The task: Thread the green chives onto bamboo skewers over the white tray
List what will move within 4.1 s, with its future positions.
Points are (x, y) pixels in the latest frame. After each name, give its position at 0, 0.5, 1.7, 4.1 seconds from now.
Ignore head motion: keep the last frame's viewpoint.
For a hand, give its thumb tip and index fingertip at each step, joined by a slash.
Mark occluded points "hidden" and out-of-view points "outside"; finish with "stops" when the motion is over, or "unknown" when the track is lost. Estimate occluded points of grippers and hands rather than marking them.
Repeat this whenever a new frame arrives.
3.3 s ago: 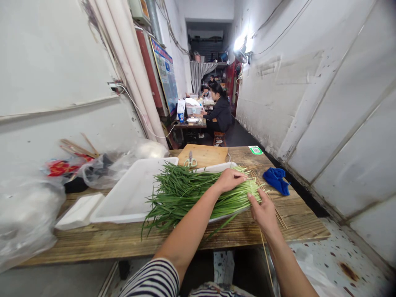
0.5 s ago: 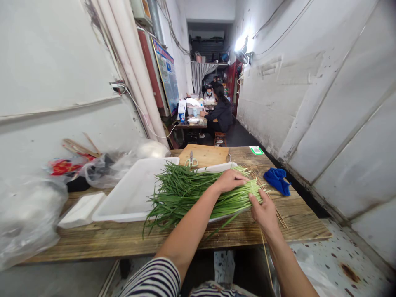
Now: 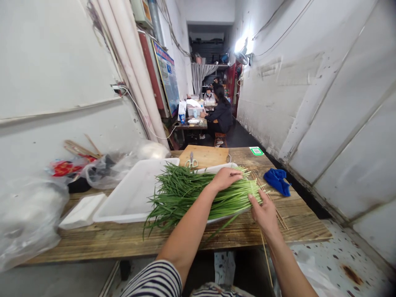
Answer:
bunch of green chives: (223, 203) (222, 204) (222, 194) (213, 133)
bamboo skewer: (264, 236) (266, 237) (250, 183) (250, 95)
left hand: (242, 177)/(243, 174) (249, 180)/(247, 183) (238, 165)/(233, 170) (196, 126)/(220, 144)

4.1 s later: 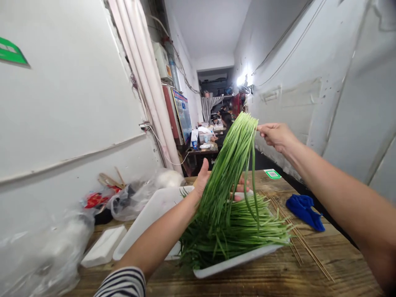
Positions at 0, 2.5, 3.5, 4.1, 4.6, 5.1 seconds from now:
bunch of green chives: (228, 169) (214, 187) stops
bamboo skewer: hidden hidden (297, 262) (298, 267) (296, 255) (286, 257)
left hand: (211, 160)/(233, 174) (264, 251)/(253, 211) (266, 232)/(266, 237) (251, 210)/(254, 211) (265, 214)/(264, 216) (263, 213)/(266, 214)
right hand: (258, 128)/(257, 130) (292, 227)/(295, 223) outside (304, 296)/(297, 269) (299, 279)/(294, 257) (282, 251)/(276, 240)

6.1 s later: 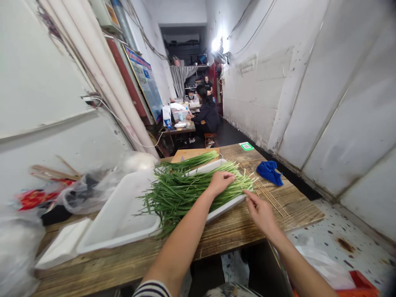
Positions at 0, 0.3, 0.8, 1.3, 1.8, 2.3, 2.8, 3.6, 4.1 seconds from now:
right hand: (248, 199)/(243, 190) (248, 199)/(242, 191) (249, 199)/(243, 191) (248, 198)/(242, 191) (245, 189)/(241, 184) stops

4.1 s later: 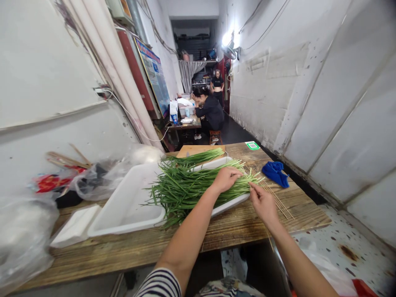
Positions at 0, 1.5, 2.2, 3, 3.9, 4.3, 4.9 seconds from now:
bamboo skewer: (259, 206) (262, 224) (263, 224) (261, 221) (262, 208) stops

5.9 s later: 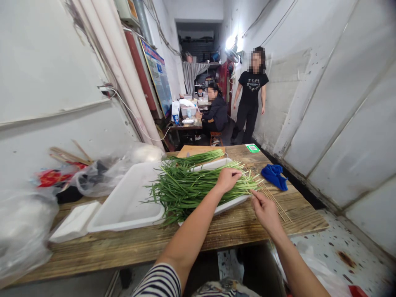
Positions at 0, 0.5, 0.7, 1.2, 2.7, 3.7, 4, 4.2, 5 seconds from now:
bamboo skewer: (260, 209) (260, 208) (259, 208) (259, 207) (260, 210) (260, 210) (260, 210) (260, 210) (261, 222)

